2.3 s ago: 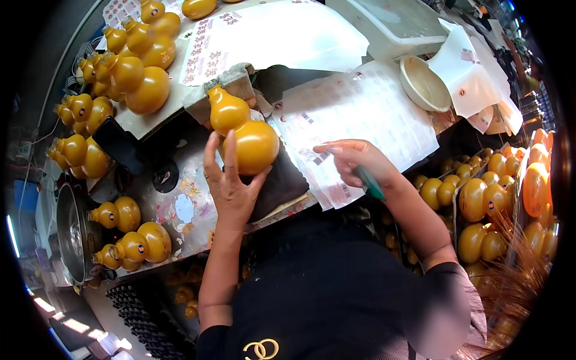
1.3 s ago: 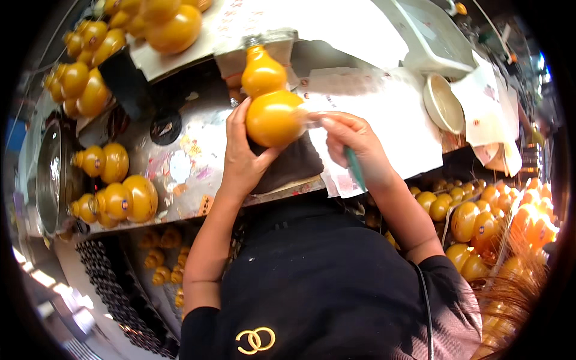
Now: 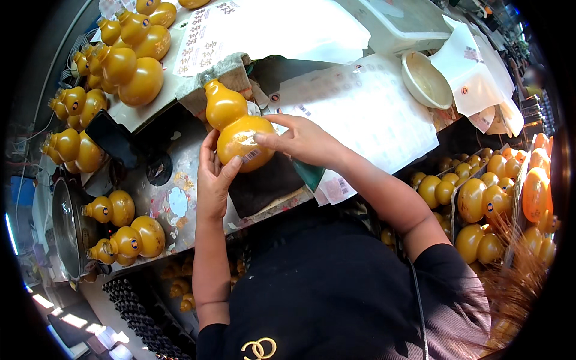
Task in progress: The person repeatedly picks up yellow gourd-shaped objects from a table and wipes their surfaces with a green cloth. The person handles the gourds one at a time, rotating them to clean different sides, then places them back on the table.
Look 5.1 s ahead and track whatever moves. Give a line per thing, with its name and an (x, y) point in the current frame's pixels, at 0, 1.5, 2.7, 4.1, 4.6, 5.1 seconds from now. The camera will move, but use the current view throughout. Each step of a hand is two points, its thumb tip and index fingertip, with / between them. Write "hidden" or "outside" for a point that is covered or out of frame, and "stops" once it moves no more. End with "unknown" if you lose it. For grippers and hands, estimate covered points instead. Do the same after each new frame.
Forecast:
green plastic squeegee: (309, 174) (303, 172) (303, 170) (299, 168) (302, 177) (299, 178)
right hand: (258, 144)/(266, 122) (263, 129)/(261, 119) (258, 138)/(256, 128) (248, 137)/(259, 124) (254, 149)/(261, 126) (254, 146)/(261, 127)

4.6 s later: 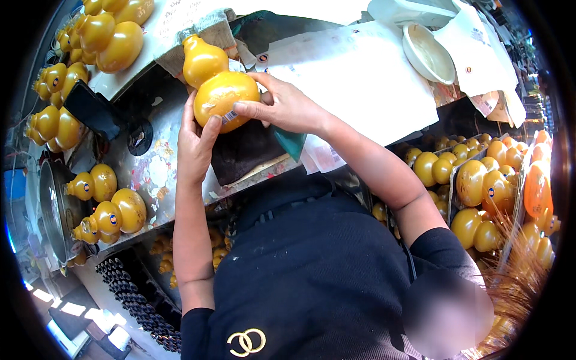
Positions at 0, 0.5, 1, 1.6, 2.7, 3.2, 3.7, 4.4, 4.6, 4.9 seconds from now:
green plastic squeegee: (290, 142) (287, 143) (285, 145) (249, 124) (283, 112) (281, 122) (282, 118) (236, 87) (276, 92) (278, 127)
left hand: (219, 113)/(202, 89) (221, 114)/(203, 88) (221, 116)/(203, 88) (218, 112)/(200, 87) (214, 95)/(194, 83) (212, 92)/(196, 81) (200, 94)/(198, 79) (199, 103)/(197, 86) (200, 101)/(197, 83) (206, 100)/(200, 83)
right hand: (235, 108)/(246, 87) (236, 106)/(247, 87) (236, 108)/(246, 90) (246, 136)/(250, 111) (224, 92)/(242, 76) (222, 96)/(244, 80) (229, 86)/(243, 86) (233, 90)/(229, 68) (268, 63)/(265, 66) (233, 100)/(252, 82)

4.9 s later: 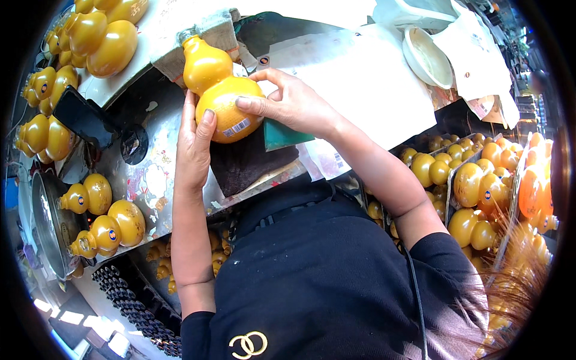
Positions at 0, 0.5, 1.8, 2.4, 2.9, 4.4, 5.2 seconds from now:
green plastic squeegee: (284, 135) (285, 140) (238, 78) (247, 92) (266, 105) (249, 135) outside
left hand: (208, 107)/(199, 87) (212, 116)/(199, 90) (200, 99)/(199, 82) (209, 96)/(199, 80) (203, 96)/(198, 82) (191, 100)/(204, 89) (250, 133)/(221, 90)
right hand: (240, 108)/(254, 86) (240, 112)/(251, 85) (231, 82)/(228, 59) (241, 91)/(246, 69) (258, 106)/(278, 81) (269, 153)/(267, 156) outside

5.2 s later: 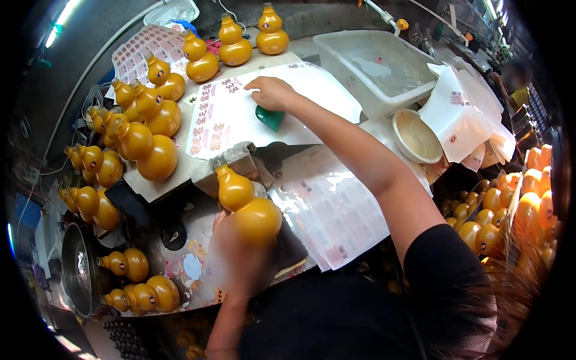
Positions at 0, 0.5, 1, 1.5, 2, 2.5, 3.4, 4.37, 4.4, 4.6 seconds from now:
green plastic squeegee: (269, 117) (310, 147) (318, 160) (298, 283) (307, 258) (308, 233) (306, 234) (305, 239) stops
clear decal with gold Chinese characters: (233, 85) (271, 108) (287, 136) (267, 231) (255, 228) (251, 221) stops
left hand: (269, 238)/(246, 212) (266, 240)/(241, 214) (265, 236)/(240, 208) (262, 248)/(260, 234) (244, 239)/(240, 224) (243, 229)/(228, 207) stops
right hand: (256, 92)/(247, 90) (291, 119)/(284, 111) (299, 136)/(297, 145) (271, 253)/(262, 231) (272, 230)/(274, 225) (263, 219)/(264, 196) (263, 219)/(263, 199) (261, 223)/(266, 198) stops

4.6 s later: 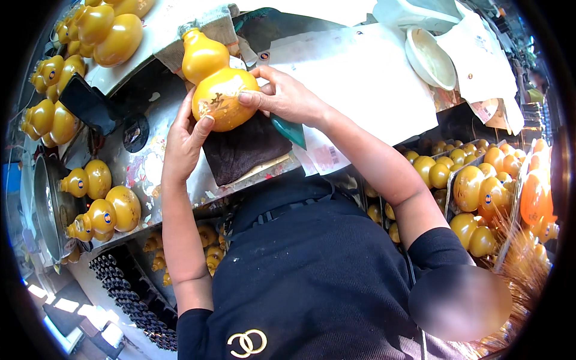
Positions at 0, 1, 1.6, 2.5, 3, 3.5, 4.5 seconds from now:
green plastic squeegee: (289, 130) (245, 118) (284, 108) (286, 121) (283, 115) (282, 116) (282, 126)
left hand: (213, 115)/(199, 88) (209, 97)/(203, 78) (199, 102)/(201, 81) (207, 98)/(207, 83) (193, 100)/(206, 86) (214, 89)/(202, 74) (192, 100)/(205, 85)
right hand: (238, 99)/(247, 82) (245, 130)/(253, 108) (281, 105)/(289, 95) (233, 94)/(244, 86) (235, 82)/(242, 88) (222, 93)/(243, 83) (239, 84)/(239, 84)

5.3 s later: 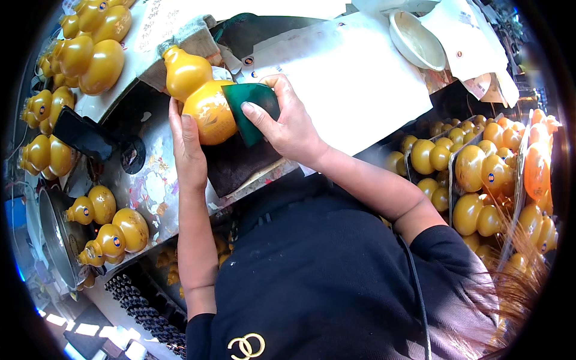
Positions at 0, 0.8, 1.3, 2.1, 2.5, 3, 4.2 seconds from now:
green plastic squeegee: (250, 109) (271, 138) (278, 133) (235, 102) (247, 74) (246, 91) (208, 164)
clear decal with gold Chinese characters: (211, 116) (211, 111) (211, 113) (209, 123) (216, 116) (212, 114) (219, 106)
left hand: (181, 115)/(179, 94) (182, 130)/(190, 106) (169, 131)/(182, 107) (188, 108)/(184, 90) (179, 113)/(181, 96) (174, 106)/(187, 90) (175, 97)/(188, 87)
right hand: (247, 110)/(261, 89) (234, 115)/(234, 92) (236, 99)/(235, 89) (226, 106)/(230, 83) (236, 76)/(244, 56) (242, 90)/(251, 65) (215, 165)/(203, 155)

